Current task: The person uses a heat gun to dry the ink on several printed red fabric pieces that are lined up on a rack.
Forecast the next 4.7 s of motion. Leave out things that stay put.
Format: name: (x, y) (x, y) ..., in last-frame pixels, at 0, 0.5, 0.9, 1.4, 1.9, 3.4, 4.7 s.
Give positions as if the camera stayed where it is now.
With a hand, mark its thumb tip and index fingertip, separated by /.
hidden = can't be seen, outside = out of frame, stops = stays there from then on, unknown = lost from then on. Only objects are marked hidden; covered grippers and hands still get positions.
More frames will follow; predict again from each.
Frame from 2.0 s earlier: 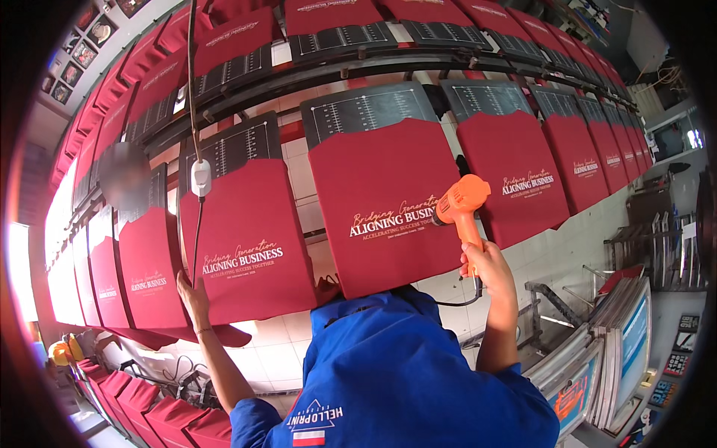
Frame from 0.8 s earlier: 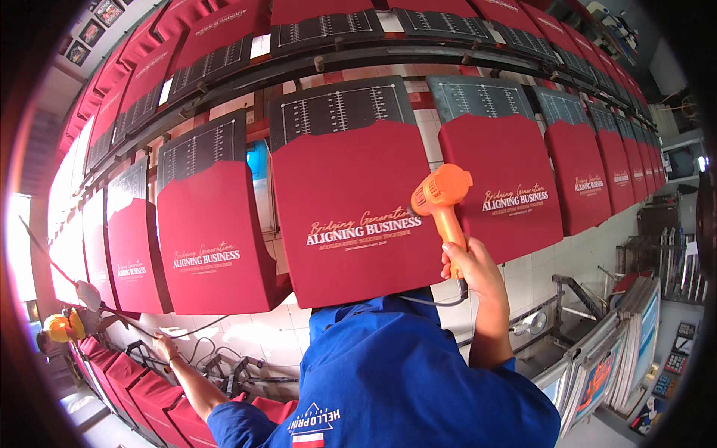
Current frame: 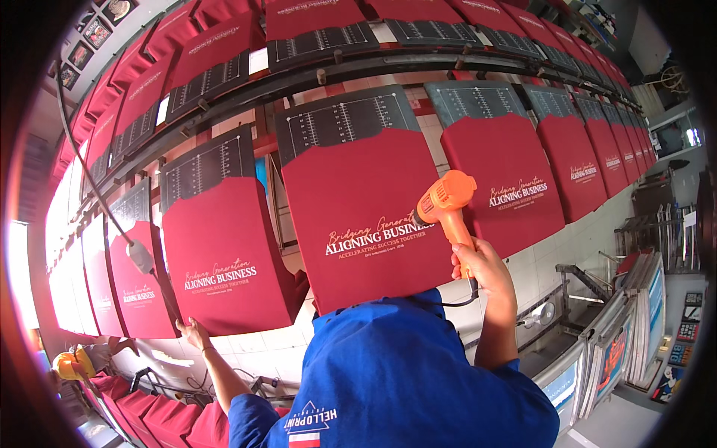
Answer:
orange heat gun: (447, 202) (431, 203) (429, 203) (411, 209) (394, 213) (355, 220) (329, 225)
power cord with white socket: (141, 256) (157, 254) (160, 234) (169, 234) (178, 235) (175, 230) (182, 224)
right hand: (456, 246)/(454, 248) (443, 246)/(442, 250) (440, 249)/(439, 250) (428, 256)/(427, 258) (413, 259)/(415, 263) (376, 268)/(382, 271) (354, 272)/(361, 274)

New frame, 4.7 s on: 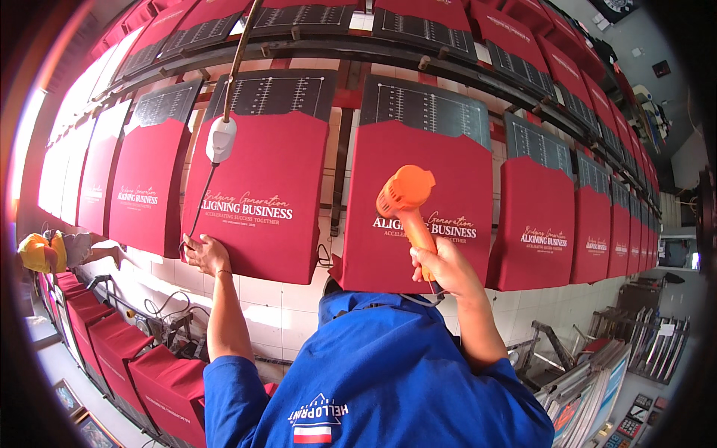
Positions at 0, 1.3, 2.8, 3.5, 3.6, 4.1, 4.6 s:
orange heat gun: (406, 198) (442, 224) (495, 239) (486, 241) (467, 238) (285, 202) (271, 187)
power cord with white socket: (221, 140) (209, 139) (206, 143) (196, 149) (172, 157) (77, 206) (104, 167)
left hand: (201, 236)/(184, 236) (200, 236)/(182, 238) (199, 236)/(182, 235) (170, 246)/(165, 246) (156, 251)/(151, 251) (97, 254)/(96, 256) (104, 222)/(106, 223)
right hand: (414, 251)/(415, 256) (446, 273)/(446, 278) (481, 279)/(477, 283) (476, 283)/(470, 283) (454, 284)/(448, 277) (285, 259)/(288, 253) (256, 237)/(265, 236)

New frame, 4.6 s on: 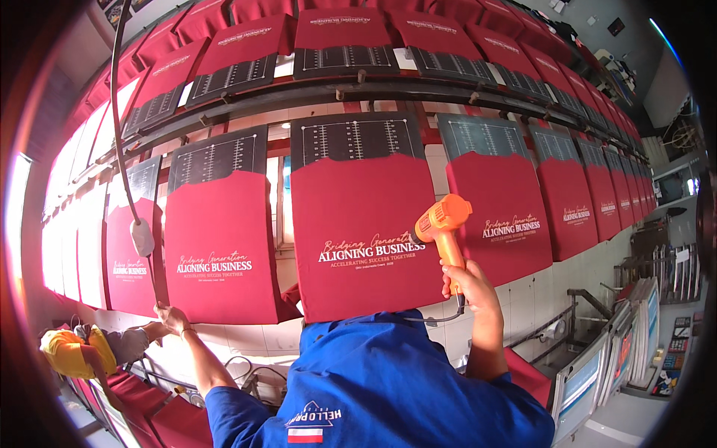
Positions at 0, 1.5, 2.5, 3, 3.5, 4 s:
orange heat gun: (444, 223) (432, 224) (391, 229) (374, 233) (362, 230) (350, 231)
power cord with white socket: (142, 237) (206, 211) (220, 189) (230, 190) (229, 192) (224, 184)
left hand: (158, 303)/(158, 304) (193, 308)/(190, 317) (199, 299)/(190, 315) stops
right hand: (446, 266)/(443, 265) (432, 271)/(431, 268) (407, 276)/(403, 268) (396, 280)/(392, 274) (383, 279)/(382, 275) (374, 278)/(376, 276)

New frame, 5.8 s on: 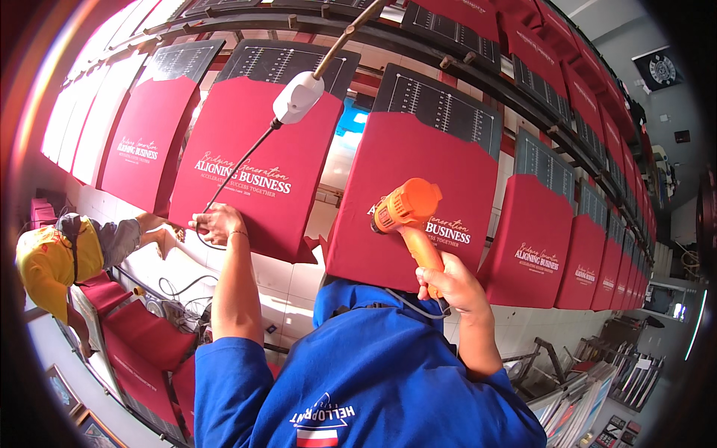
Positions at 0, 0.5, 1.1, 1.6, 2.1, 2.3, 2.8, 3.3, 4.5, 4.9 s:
orange heat gun: (408, 212) (424, 215) (443, 225) (466, 230) (482, 236) (489, 239) (492, 243) (309, 172) (273, 147) (263, 144)
power cord with white socket: (298, 97) (297, 88) (288, 90) (279, 91) (273, 92) (273, 93) (292, 90) (208, 108) (225, 98) (215, 99)
left hand: (211, 205)/(194, 218) (211, 205)/(194, 217) (210, 205)/(192, 217) (209, 203)/(191, 217) (207, 203)/(190, 215) (208, 202)/(190, 215) (210, 205)/(192, 216) (165, 195)/(170, 207) (144, 201)/(150, 213) (142, 201)/(150, 211)
right hand: (418, 272)/(418, 269) (429, 276)/(427, 271) (447, 280)/(447, 279) (462, 283)/(462, 285) (476, 285)/(473, 286) (481, 288)/(478, 285) (487, 289)/(483, 288) (331, 229)/(334, 232) (275, 201)/(282, 201) (267, 191)/(275, 189)

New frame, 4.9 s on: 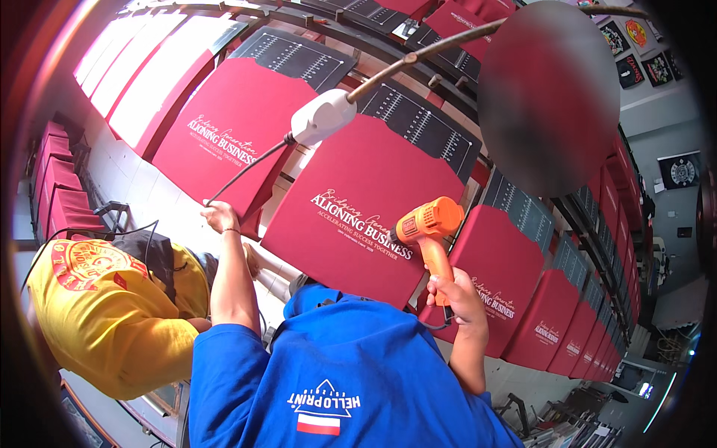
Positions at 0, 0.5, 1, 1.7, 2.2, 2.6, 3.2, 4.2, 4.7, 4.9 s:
orange heat gun: (429, 226) (411, 219) (398, 207) (368, 192) (353, 184) (348, 176) (332, 181) (337, 198) (359, 211) (369, 215)
power cord with white socket: (323, 116) (337, 129) (353, 137) (356, 121) (366, 128) (381, 130) (385, 131) (391, 124) (392, 122) (393, 118)
right hand: (434, 277)/(428, 269) (419, 271)/(417, 270) (407, 260)/(405, 260) (381, 246)/(383, 251) (369, 235)/(370, 238) (359, 229)/(362, 233) (350, 230)/(355, 235) (355, 255)/(359, 258) (374, 266)/(377, 268) (382, 274)/(385, 274)

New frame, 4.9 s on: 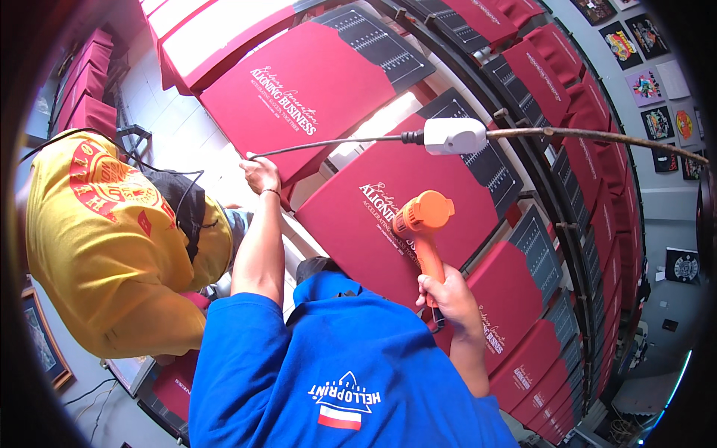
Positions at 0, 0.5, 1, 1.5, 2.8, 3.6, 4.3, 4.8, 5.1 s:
orange heat gun: (423, 220) (434, 240) (445, 256) (461, 272) (407, 247) (368, 217) (313, 107) (320, 100) (317, 95)
power cord with white socket: (455, 136) (452, 144) (461, 150) (439, 176) (272, 157) (445, 146) outside outside outside
left hand: (248, 154)/(248, 165) (251, 156)/(249, 166) (259, 181)/(255, 187) (259, 231)/(257, 233) (187, 85)/(186, 95) (195, 94)/(192, 97) (159, 24)/(163, 23) (159, 30)/(160, 32) (180, 32)/(178, 38)
right hand: (420, 278)/(421, 278) (433, 293)/(432, 293) (446, 306)/(444, 305) (459, 317)/(457, 317) (389, 283)/(402, 276) (325, 218)/(331, 222) (279, 115)/(280, 128) (281, 109)/(282, 121) (276, 108)/(276, 120)

